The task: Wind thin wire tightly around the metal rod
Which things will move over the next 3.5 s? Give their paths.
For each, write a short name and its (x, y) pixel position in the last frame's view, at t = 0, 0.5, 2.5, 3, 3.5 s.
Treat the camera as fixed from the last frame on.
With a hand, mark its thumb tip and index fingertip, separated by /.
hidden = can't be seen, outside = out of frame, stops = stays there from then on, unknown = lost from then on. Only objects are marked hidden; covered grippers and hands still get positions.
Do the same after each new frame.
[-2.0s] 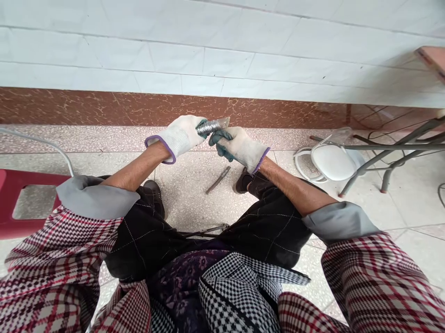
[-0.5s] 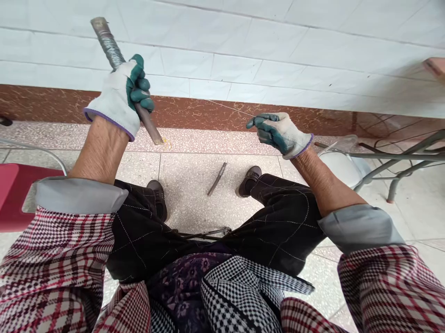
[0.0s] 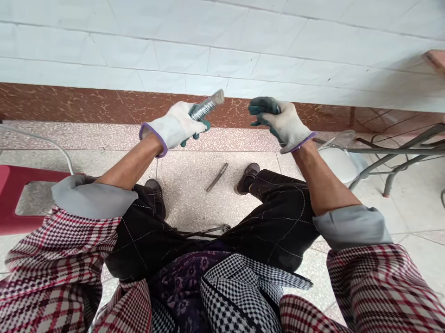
metal rod with wire coil: (193, 117) (195, 118) hidden (213, 119) (219, 135)
right hand: (255, 119)/(249, 106) (220, 137)/(216, 142) (223, 139)/(222, 137) (213, 120)/(226, 123) (225, 118)/(224, 125)

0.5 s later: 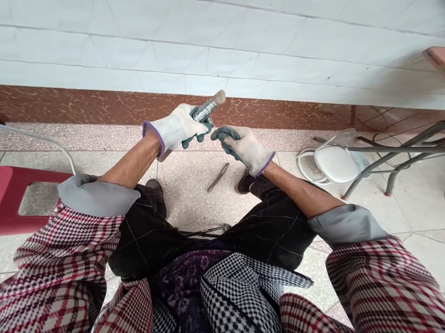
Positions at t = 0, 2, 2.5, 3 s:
metal rod with wire coil: (195, 118) hidden (212, 119) (219, 134)
right hand: (220, 137)/(216, 141) (223, 139)/(222, 136) (212, 119)/(225, 123) (225, 118)/(224, 125)

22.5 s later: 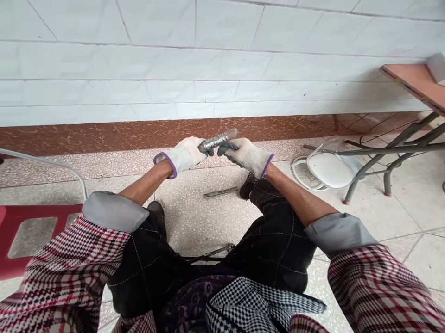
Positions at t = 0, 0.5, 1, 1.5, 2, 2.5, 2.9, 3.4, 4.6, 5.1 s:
metal rod with wire coil: hidden (201, 158) (192, 150) (198, 148) (193, 155) (197, 149) (193, 153) (195, 144) (192, 149) (199, 153)
right hand: (222, 152)/(218, 157) (230, 145)/(226, 149) (216, 162)/(216, 166) (220, 153)/(216, 157) (225, 152)/(222, 155) (218, 157)/(216, 161) (224, 149)/(220, 152) (219, 153)/(216, 157) (218, 153)/(217, 156) (225, 146)/(221, 149)

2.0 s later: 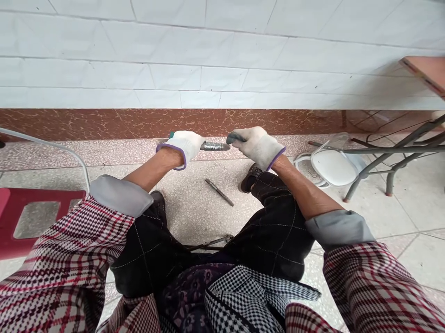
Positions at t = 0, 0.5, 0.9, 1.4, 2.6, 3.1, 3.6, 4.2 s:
metal rod with wire coil: (197, 145) (201, 138) (197, 142) (199, 134) (196, 138) (203, 142) (198, 142) (200, 134)
left hand: (194, 148)/(197, 150) (203, 151)/(208, 149) (193, 146)/(196, 148) (203, 144)/(207, 143) (191, 145)/(194, 147) unknown
right hand: (230, 143)/(226, 146) (223, 148)/(220, 152) (230, 139)/(225, 143) (224, 143)/(221, 148) (223, 143)/(221, 146) (231, 136)/(226, 139) (218, 146)/(217, 149) (219, 145)/(217, 149)

